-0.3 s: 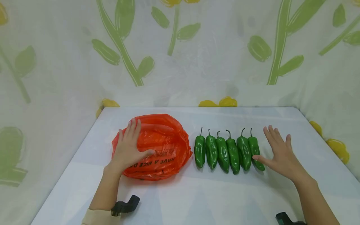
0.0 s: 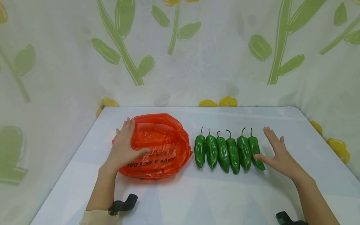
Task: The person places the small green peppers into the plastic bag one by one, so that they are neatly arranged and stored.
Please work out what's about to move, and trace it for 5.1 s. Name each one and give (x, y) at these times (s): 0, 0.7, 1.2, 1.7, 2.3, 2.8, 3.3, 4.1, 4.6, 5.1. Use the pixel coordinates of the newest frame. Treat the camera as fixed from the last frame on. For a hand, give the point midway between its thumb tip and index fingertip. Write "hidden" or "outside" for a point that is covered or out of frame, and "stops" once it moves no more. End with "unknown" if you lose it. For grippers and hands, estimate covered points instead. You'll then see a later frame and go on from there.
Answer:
small green pepper: (255, 152) (255, 152) (255, 152) (256, 151) (257, 148) (259, 144) (254, 139) (235, 131) (219, 124) (202, 120)
left hand: (140, 134) (125, 139) (125, 143) (122, 145) (122, 146) stops
right hand: (259, 143) (257, 144) (256, 146) (255, 148) (256, 146) (259, 143) (253, 138) (236, 129) (219, 123) (203, 119)

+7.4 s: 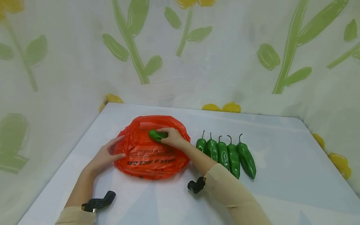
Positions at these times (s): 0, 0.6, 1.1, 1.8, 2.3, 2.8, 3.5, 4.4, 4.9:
right hand: (158, 136) (155, 134) (153, 134) (159, 139) (165, 144) (181, 141) (201, 139) (229, 142) (242, 146)

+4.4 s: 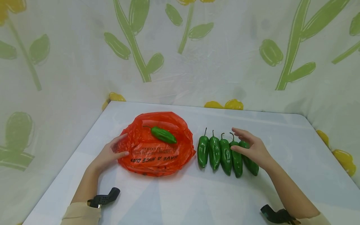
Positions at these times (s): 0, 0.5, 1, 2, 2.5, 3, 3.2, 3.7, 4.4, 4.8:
small green pepper: (249, 159) (249, 159) (249, 159) (251, 154) (250, 151) (246, 145) (243, 143) (234, 140) (221, 135) (211, 132)
right hand: (231, 139) (245, 143) (250, 146) (247, 148) (247, 145) (243, 140) (240, 138) (231, 135) (218, 132) (208, 130)

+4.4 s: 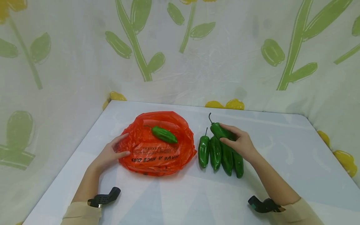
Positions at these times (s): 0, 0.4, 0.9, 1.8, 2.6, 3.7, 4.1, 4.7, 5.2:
small green pepper: (223, 136) (213, 132) (200, 130) (174, 133) (158, 139) (160, 139) stops
right hand: (219, 132) (209, 130) (196, 129) (171, 132) (153, 139) (156, 138) (156, 139) (157, 138) (161, 137)

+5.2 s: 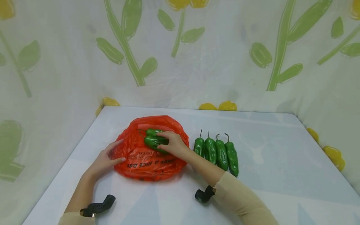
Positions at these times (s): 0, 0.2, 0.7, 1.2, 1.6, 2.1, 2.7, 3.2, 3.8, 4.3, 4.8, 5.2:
small green pepper: (232, 158) (232, 158) (232, 158) (232, 158) (232, 158) (232, 158) (232, 158) (232, 158) (232, 158) (229, 155) (232, 152) (233, 150)
right hand: (155, 141) (157, 140) (163, 140) (176, 138) (189, 138) (205, 141) (223, 144) (230, 149) (229, 154) (229, 155) (233, 151) (233, 151)

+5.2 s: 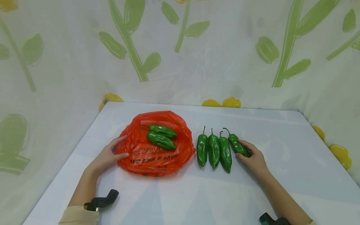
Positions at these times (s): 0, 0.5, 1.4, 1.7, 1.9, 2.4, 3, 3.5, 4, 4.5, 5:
small green pepper: (239, 147) (239, 144) (227, 142) (221, 140) (217, 138) (208, 133) (198, 128) (179, 128) (162, 134) (155, 145) (156, 146)
right hand: (237, 147) (237, 145) (227, 145) (222, 145) (218, 144) (210, 140) (198, 135) (177, 135) (159, 142) (152, 149) (153, 150)

